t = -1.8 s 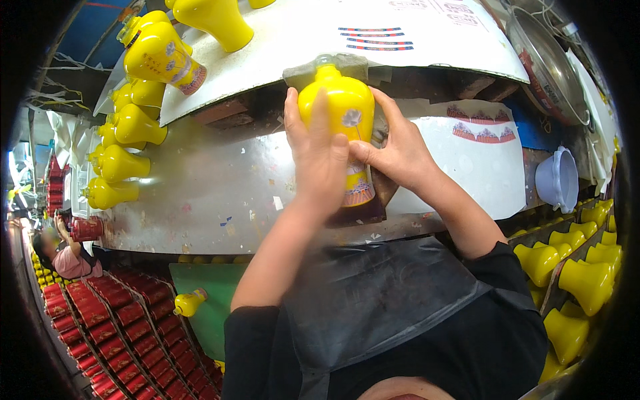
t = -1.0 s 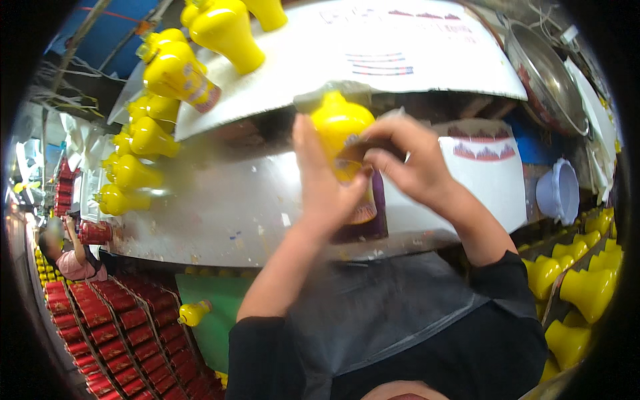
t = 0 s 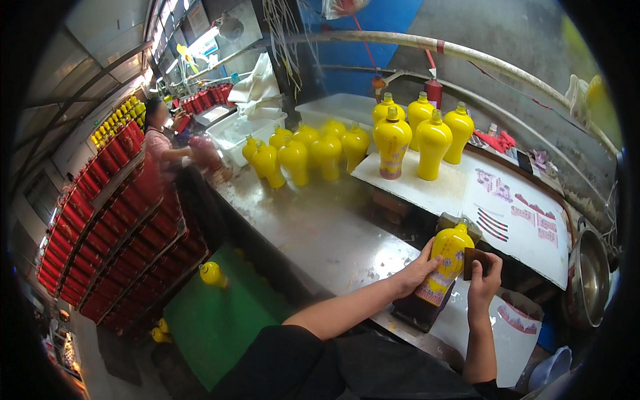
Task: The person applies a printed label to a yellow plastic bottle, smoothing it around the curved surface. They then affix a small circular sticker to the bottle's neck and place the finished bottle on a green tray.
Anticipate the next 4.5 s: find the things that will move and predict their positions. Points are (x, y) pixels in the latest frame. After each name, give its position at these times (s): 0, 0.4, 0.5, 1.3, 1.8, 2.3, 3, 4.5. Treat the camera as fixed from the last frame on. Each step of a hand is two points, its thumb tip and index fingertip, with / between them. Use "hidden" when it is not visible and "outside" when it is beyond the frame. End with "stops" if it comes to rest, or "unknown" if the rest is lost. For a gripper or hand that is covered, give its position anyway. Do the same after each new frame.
brown scraper: (474, 263) (478, 264) (476, 275) (427, 287) (479, 237) (460, 244) hidden (439, 286)
left hand: (443, 255)/(439, 238) (442, 261)/(444, 243) (442, 263)/(441, 239) (423, 267)/(427, 249) (446, 264)/(438, 225) (434, 232)/(442, 227) (441, 235)/(443, 223) (448, 249)/(447, 223)
right hand: (472, 265)/(481, 258) (478, 265)/(485, 261) (472, 272)/(479, 271) (435, 300)/(428, 285) (476, 245)/(481, 231) (456, 263)/(455, 250) (467, 275)/(466, 266) (451, 293)/(452, 285)

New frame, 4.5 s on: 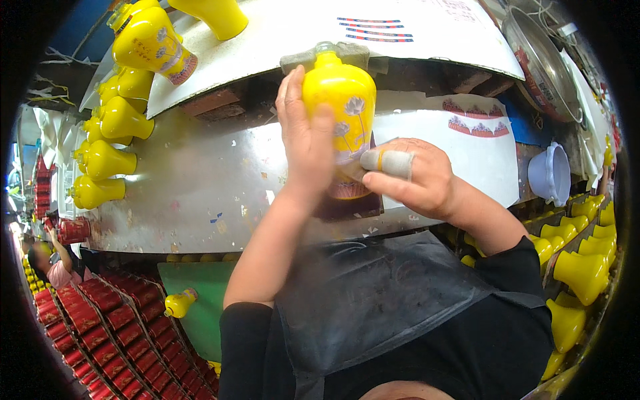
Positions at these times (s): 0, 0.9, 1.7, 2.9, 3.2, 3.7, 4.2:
yellow bottle with floral decals: (342, 120) (343, 119) (337, 121) (334, 116) (322, 122) (332, 122) (335, 123)
brown scraper: (354, 170) (380, 177) (381, 85) (384, 101) (385, 105) (384, 174) (389, 166)
left hand: (327, 107)/(300, 71) (330, 106)/(302, 69) (316, 111)/(292, 88) (319, 73)/(305, 61) (272, 80)/(289, 67) (233, 123)/(261, 105) (286, 113)/(277, 97)
right hand: (380, 163)/(373, 159) (352, 142)/(364, 83) (386, 100)/(393, 85) (357, 199)/(345, 197) (393, 114)/(394, 95) (374, 128)/(371, 103) (372, 127)/(358, 108)

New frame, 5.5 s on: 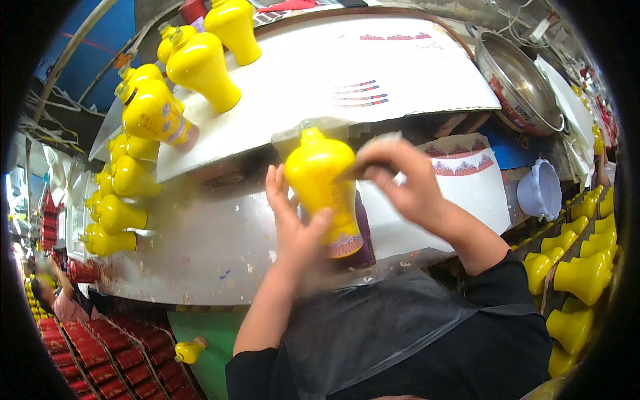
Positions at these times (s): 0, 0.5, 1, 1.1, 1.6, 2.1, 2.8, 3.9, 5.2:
yellow bottle with floral decals: (325, 190) (326, 187) (325, 189) (325, 188) (326, 188) (325, 187) (326, 187) hidden (335, 201)
brown scraper: (360, 170) (394, 159) (393, 157) (395, 159) (403, 156) (405, 161) (391, 147) (405, 158) (435, 134)
right hand: (371, 172)/(361, 163) (393, 120)/(386, 112) (386, 115)/(376, 107) (388, 119)/(377, 111) (393, 116)/(387, 115) (394, 121)/(382, 119) (372, 113)/(370, 111) (383, 120)/(388, 115) (401, 94)/(403, 85)

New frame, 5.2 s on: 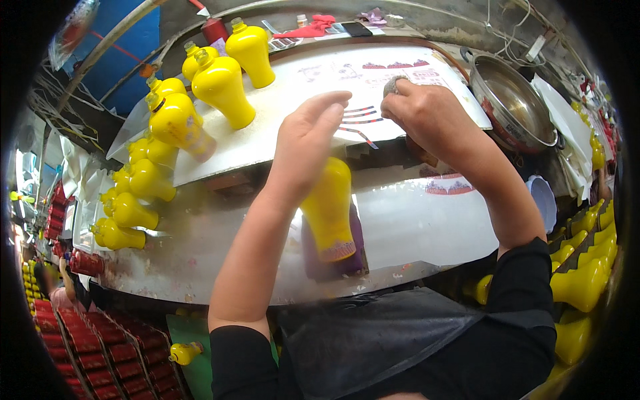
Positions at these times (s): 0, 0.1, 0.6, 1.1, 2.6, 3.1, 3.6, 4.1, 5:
brown scraper: (422, 152) (417, 166) (404, 167) (414, 168) (361, 201) (370, 222) (372, 221) (380, 213) (382, 219)
red and blue decal strip: (356, 131) (356, 131) (353, 130) (364, 169) (317, 158) (319, 179) (318, 182) (322, 185) (318, 188)
left hand: (336, 109)/(348, 99) (337, 113)/(349, 104) (321, 128)/(335, 118) (352, 138)/(377, 145) (302, 158)/(306, 164) (306, 184)/(300, 182) (305, 184)/(300, 186) stops
right hand: (392, 117)/(394, 109) (383, 133)/(387, 116) (386, 133)/(382, 132) (392, 142)/(373, 132) (339, 155)/(341, 160) (341, 179)/(347, 177) (339, 176)/(347, 175) (339, 165)/(333, 146) (340, 179)/(341, 179)

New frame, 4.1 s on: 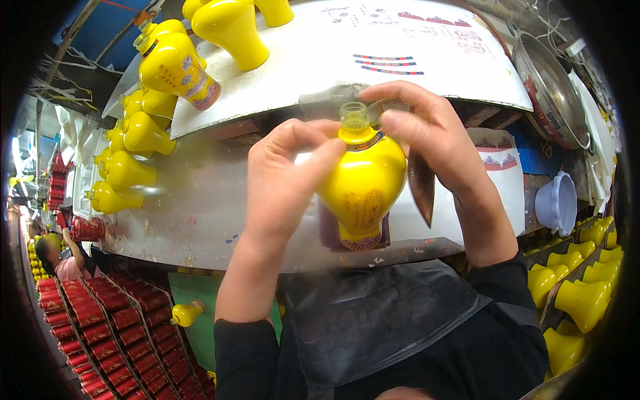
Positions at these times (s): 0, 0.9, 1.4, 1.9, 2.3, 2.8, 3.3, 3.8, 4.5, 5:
yellow bottle with floral decals: (361, 180) (356, 181) (356, 181) (356, 185) (350, 192) (350, 195) (351, 197) (349, 198) (352, 195) (363, 200)
brown scraper: (422, 186) (423, 193) (420, 193) (422, 197) (423, 195) (425, 197) (426, 202) (423, 201) (420, 208) (415, 223)
red and blue decal strip: (362, 145) (355, 148) (355, 148) (351, 154) (340, 166) (343, 171) (346, 176) (340, 179) (368, 153) (380, 171)
left hand: (337, 143)/(331, 147) (334, 146)/(330, 144) (330, 144)/(326, 146) (332, 150)/(328, 148) (322, 153)/(326, 145) (332, 150)/(337, 145) (340, 148)/(344, 141) (326, 161)/(338, 153) (348, 148)/(348, 126) (358, 164)/(346, 146)
right hand: (379, 119)/(369, 95) (378, 137)/(376, 136) (377, 137)/(374, 139) (369, 146)/(362, 126) (367, 162)/(361, 136) (374, 166)/(362, 139) (378, 170)/(366, 141) (378, 169)/(368, 142) (367, 162)/(372, 149) (382, 164)/(382, 157)

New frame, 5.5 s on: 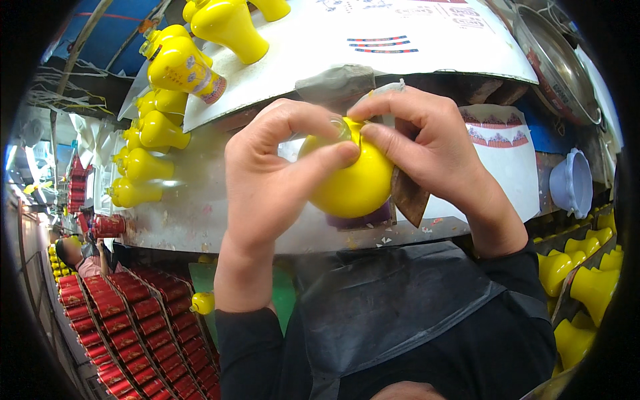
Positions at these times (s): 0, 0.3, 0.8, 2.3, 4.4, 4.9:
yellow bottle with floral decals: (348, 173) (348, 159) (341, 158) (338, 156) (333, 180) (265, 219)
brown scraper: (409, 194) (421, 193) (404, 173) (395, 172) (385, 250) (332, 246)
red and blue decal strip: (359, 141) (348, 135) (332, 137) (326, 126) (327, 150) hidden
left hand: (341, 151)/(333, 136) (330, 141)/(321, 123) (314, 143)/(309, 107) (320, 135)/(297, 107) (321, 145)/(308, 145) (249, 194)/(239, 193)
right hand: (371, 128)/(361, 115) (381, 127)/(361, 110) (343, 121)/(345, 110) (335, 116)/(334, 111) (358, 183)/(335, 175) (283, 189)/(270, 174)

